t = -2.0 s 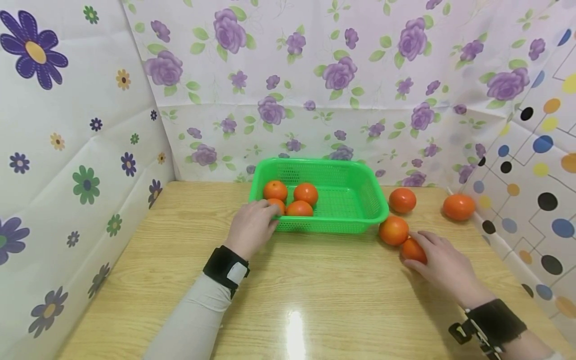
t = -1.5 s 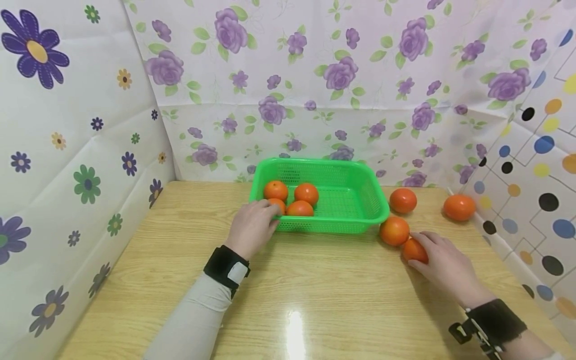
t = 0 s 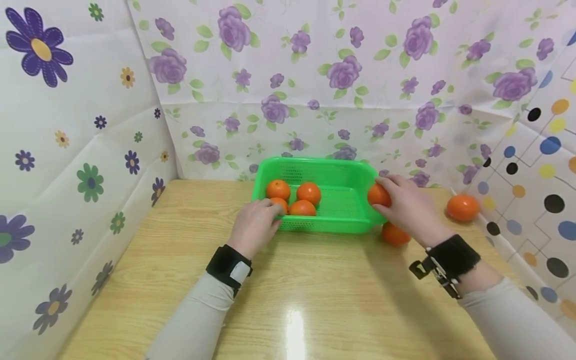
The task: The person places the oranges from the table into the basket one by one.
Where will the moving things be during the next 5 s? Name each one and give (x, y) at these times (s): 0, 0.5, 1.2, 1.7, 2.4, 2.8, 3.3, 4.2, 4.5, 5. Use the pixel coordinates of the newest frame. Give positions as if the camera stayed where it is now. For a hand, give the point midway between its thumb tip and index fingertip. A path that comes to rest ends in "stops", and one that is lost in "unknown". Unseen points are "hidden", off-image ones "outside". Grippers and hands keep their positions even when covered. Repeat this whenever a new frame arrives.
orange: (380, 196) (349, 191) (339, 194) (334, 196) (331, 197) (330, 198) (330, 200) (331, 202) (330, 205) (330, 207)
right hand: (369, 193) (339, 189) (330, 192) (325, 193) (322, 195) (321, 196) (322, 199) (322, 200) (321, 202) (320, 205)

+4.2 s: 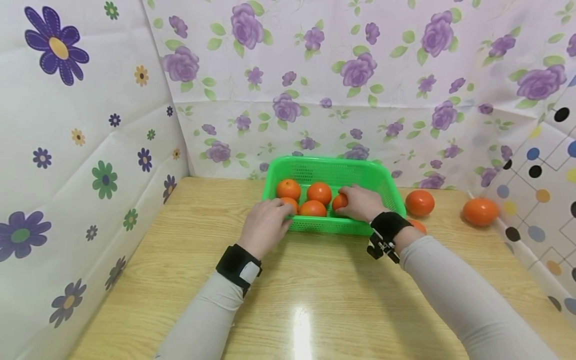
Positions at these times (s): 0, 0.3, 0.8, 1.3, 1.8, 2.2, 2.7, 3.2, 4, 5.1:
right hand: (333, 201) (332, 203) (330, 205) (329, 206) (328, 207) (328, 205) (328, 205) (334, 198) (344, 197) (387, 204)

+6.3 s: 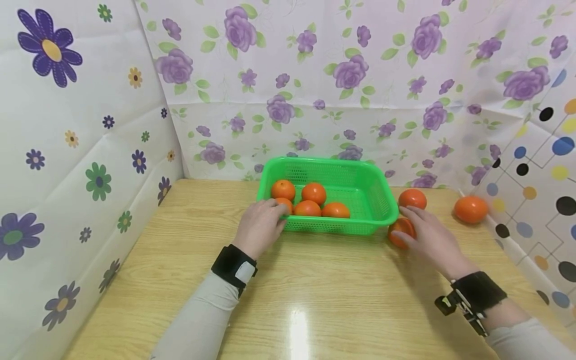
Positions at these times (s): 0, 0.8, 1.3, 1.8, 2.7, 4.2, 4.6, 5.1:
orange: (401, 233) (401, 232) (400, 231) (399, 231) (399, 232) (407, 225) (415, 216) (412, 203)
right hand: (389, 219) (387, 221) (387, 223) (386, 224) (386, 226) (392, 219) (402, 211) (401, 200)

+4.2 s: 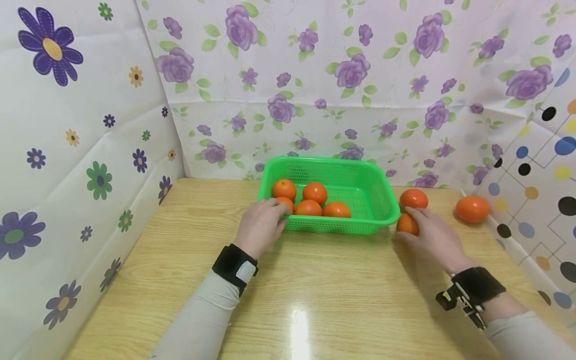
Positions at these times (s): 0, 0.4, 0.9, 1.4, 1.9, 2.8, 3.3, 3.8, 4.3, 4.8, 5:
orange: (409, 225) (416, 216) (414, 203) (400, 197) (378, 192) (354, 189) (347, 188) (343, 187) stops
right hand: (393, 219) (403, 210) (402, 199) (387, 194) (365, 188) (342, 186) (336, 185) (332, 184) stops

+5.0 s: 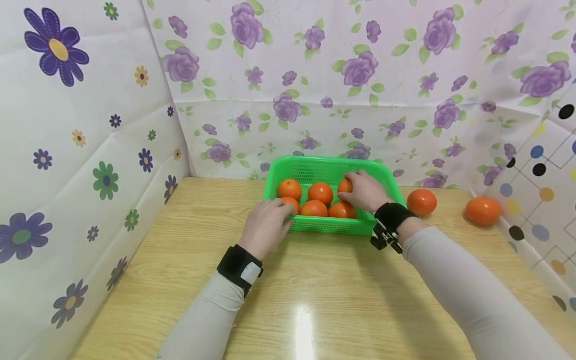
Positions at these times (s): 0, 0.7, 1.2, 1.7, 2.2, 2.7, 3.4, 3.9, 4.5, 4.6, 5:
right hand: (337, 185) (336, 188) (333, 189) (332, 190) (332, 189) (336, 189) (343, 189) (351, 195) (368, 199) (372, 199) (384, 199)

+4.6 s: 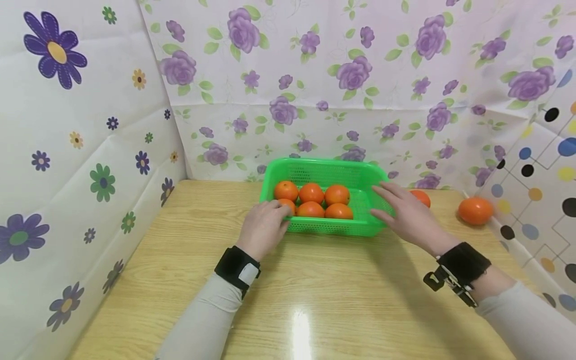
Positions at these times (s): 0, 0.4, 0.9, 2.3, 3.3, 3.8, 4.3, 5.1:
right hand: (367, 200) (379, 200) (391, 199) (403, 191) (402, 186) (400, 187) (399, 190) (396, 192)

